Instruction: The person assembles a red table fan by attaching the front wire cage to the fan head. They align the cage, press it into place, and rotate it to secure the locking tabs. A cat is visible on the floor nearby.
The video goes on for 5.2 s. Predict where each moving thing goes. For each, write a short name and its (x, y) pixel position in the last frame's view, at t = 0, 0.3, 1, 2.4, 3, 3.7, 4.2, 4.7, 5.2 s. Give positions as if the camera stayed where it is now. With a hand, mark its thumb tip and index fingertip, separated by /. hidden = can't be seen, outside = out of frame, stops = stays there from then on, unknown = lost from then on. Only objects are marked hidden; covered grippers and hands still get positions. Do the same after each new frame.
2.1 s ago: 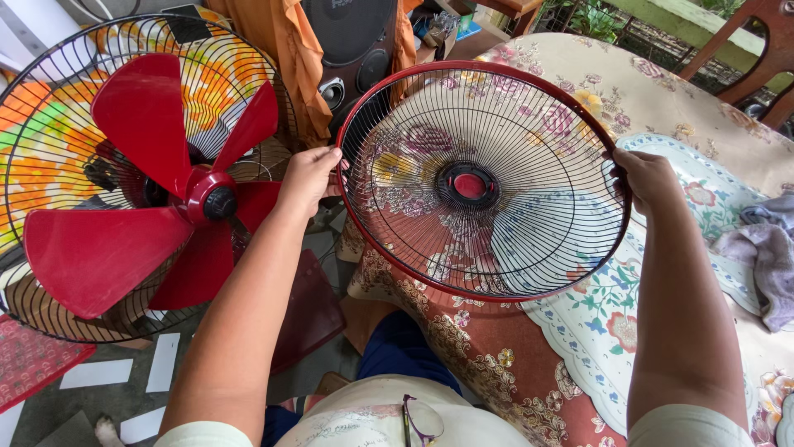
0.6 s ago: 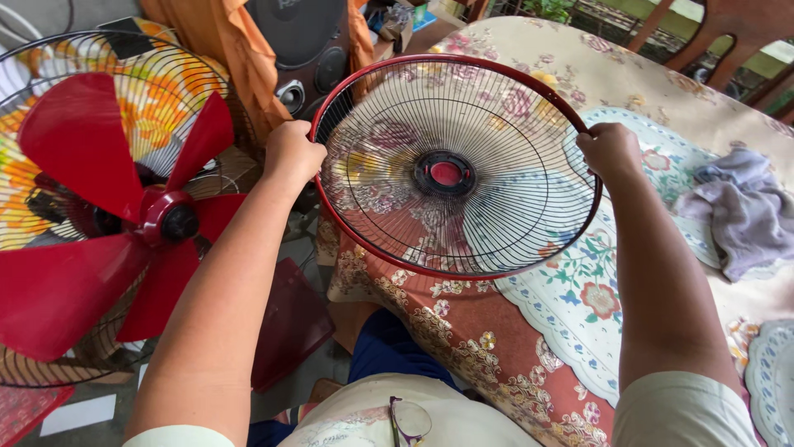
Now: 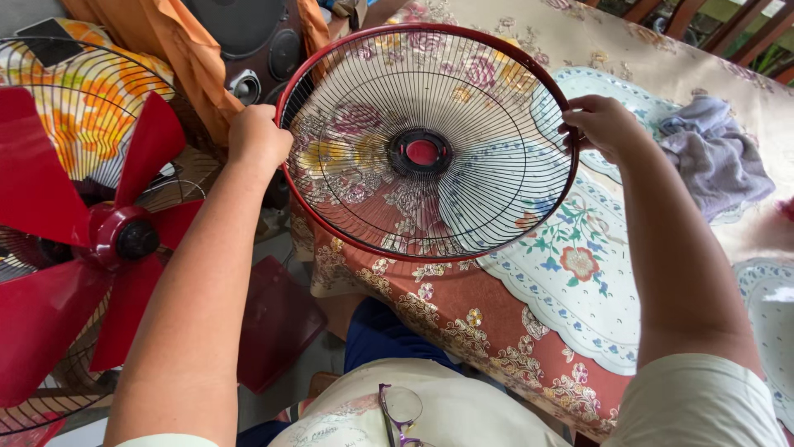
black wire fan cage with red rim: (422, 149) (423, 154) (437, 150) (426, 119) (425, 117) (432, 126) (433, 120) (435, 119) (431, 123)
left hand: (280, 135)/(280, 129) (284, 131)/(285, 124) (305, 125)/(307, 118) (394, 197)/(395, 184) (388, 200)/(391, 198) (388, 203)/(388, 195) (411, 218)/(413, 189) (398, 193)/(399, 197) (315, 123)/(326, 117)
right hand: (562, 113)/(559, 107) (564, 155)/(565, 121) (569, 155)/(576, 135) (427, 223)/(435, 199) (429, 219)/(442, 211) (432, 227)/(427, 211) (445, 213)/(446, 194) (432, 211)/(425, 201) (568, 165)/(530, 167)

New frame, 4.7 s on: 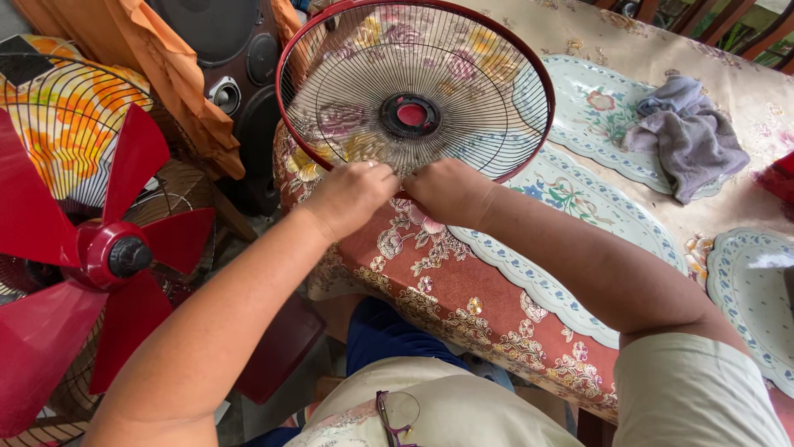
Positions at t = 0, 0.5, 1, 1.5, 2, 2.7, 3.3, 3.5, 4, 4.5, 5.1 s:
left hand: (381, 187)/(382, 191) (291, 122)/(302, 116) (398, 197)/(395, 183) (372, 192)/(369, 183) (359, 188)/(366, 172) (310, 159)/(316, 157) (309, 168)/(313, 171) (304, 162)/(311, 165) (289, 146)/(299, 143) (297, 147)/(294, 143) (297, 158)/(286, 142)
right hand: (416, 202)/(409, 193) (548, 147)/(511, 152) (459, 198)/(465, 185) (444, 200)/(447, 191) (440, 208)/(426, 187) (557, 43)/(547, 42) (537, 93)/(526, 95) (531, 94)/(528, 94) (541, 81)/(530, 75) (528, 71)/(526, 81) (531, 86)/(538, 79)

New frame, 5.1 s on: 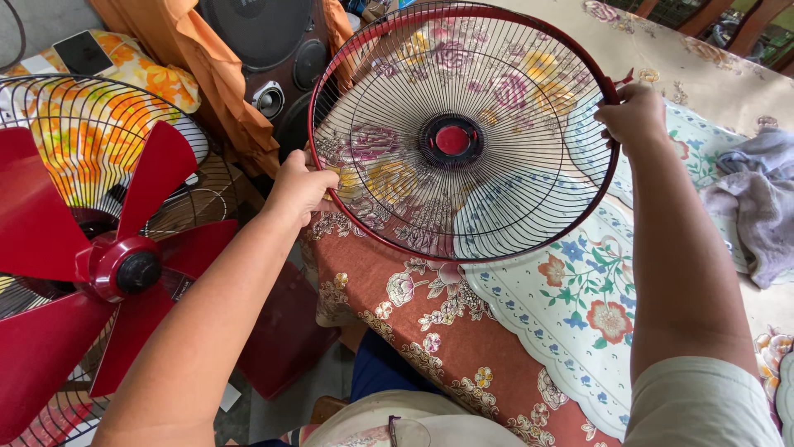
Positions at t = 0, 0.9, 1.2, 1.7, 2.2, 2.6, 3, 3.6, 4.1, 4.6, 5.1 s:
black wire fan cage with red rim: (454, 137) (454, 140) (454, 140) (452, 152) (450, 169) (450, 167) (444, 169) (436, 166) (436, 178) (433, 181) (436, 193)
left hand: (337, 177)/(327, 159) (328, 179)/(314, 162) (325, 181)/(311, 164) (322, 182)/(307, 167) (311, 185)/(300, 167) (309, 172)/(301, 150) (301, 140)/(303, 120) (293, 126)/(299, 105) (301, 116)/(311, 91) (300, 117)/(311, 93) (333, 70)/(334, 86)
right hand: (597, 114)/(606, 107) (607, 86)/(613, 96) (606, 90)/(613, 92) (597, 110)/(602, 96) (587, 68)/(580, 91) (563, 43)/(563, 70) (525, 36)/(533, 60) (528, 33)/(526, 54) (486, 17)/(490, 44) (482, 23)/(486, 45) (489, 37)/(487, 44)

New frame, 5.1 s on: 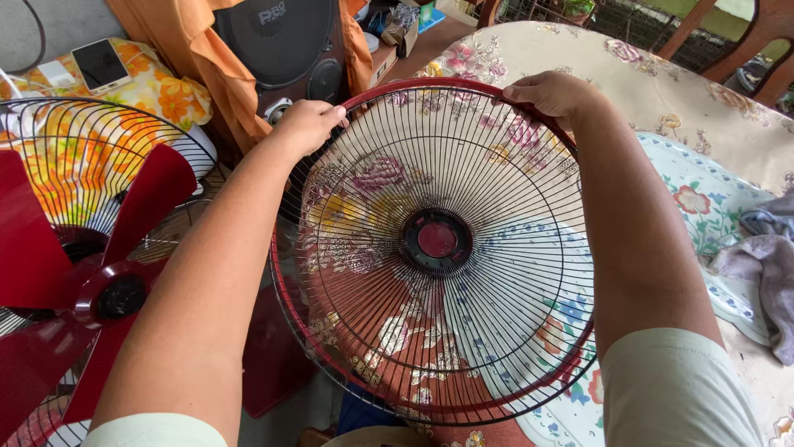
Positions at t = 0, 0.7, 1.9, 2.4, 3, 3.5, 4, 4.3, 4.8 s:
left hand: (342, 111)/(341, 125) (335, 121)/(346, 112) (347, 125)/(355, 115) (348, 125)/(355, 119) (351, 124)/(351, 125) (351, 122)/(350, 125) (352, 131)/(353, 122) (342, 146)/(342, 130) (328, 161)/(337, 134)
right hand: (504, 92)/(502, 97) (503, 101)/(506, 102) (473, 97)/(473, 108) (460, 98)/(460, 100) (458, 95)/(457, 95) (452, 106)/(457, 103) stops

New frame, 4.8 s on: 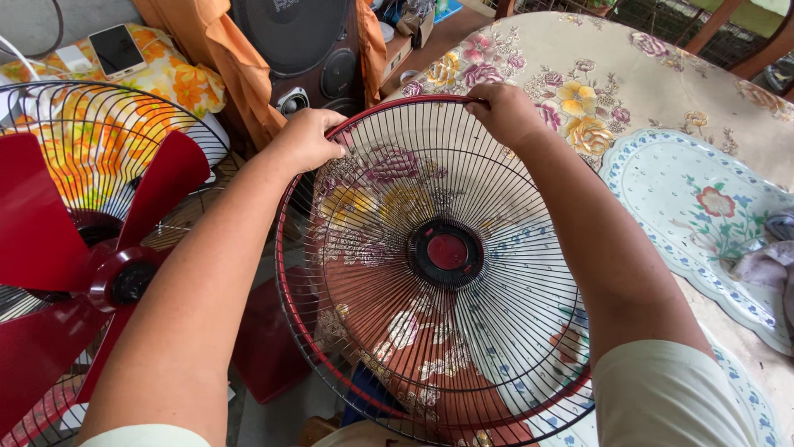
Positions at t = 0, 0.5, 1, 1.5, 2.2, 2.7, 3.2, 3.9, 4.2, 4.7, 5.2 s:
left hand: (341, 155)/(351, 129) (350, 142)/(354, 126) (350, 141)/(353, 129) (351, 134)/(355, 125) (358, 130)/(350, 131) (360, 126)/(348, 132) (353, 128)/(340, 134) (344, 139)/(332, 143) (343, 140)/(330, 144) (338, 144)/(324, 148) (318, 165)/(302, 166)
right hand: (469, 107)/(470, 100) (467, 107)/(471, 100) (471, 99)/(476, 100) (474, 109)/(481, 101) (463, 112)/(467, 104) (480, 110)/(479, 106) (543, 136)/(550, 136) (554, 141)/(554, 156) (554, 147)/(560, 149) (568, 155)/(569, 164) (581, 178)/(594, 182)

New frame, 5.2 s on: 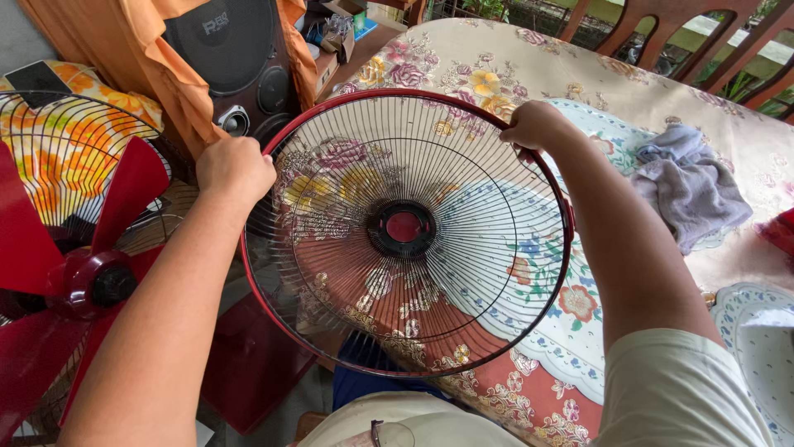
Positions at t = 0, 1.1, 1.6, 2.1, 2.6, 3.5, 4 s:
left hand: (268, 157)/(252, 161) (240, 227)/(208, 246) (268, 124)/(253, 121) (280, 126)/(283, 130) (286, 136)/(278, 139) (287, 122)/(283, 138) (291, 128)/(283, 145)
right hand: (501, 138)/(512, 141) (424, 104)/(437, 98) (421, 103)/(434, 97) (421, 106)/(431, 99) (419, 108)/(429, 102) (421, 103)/(426, 103) (417, 103)/(421, 104)

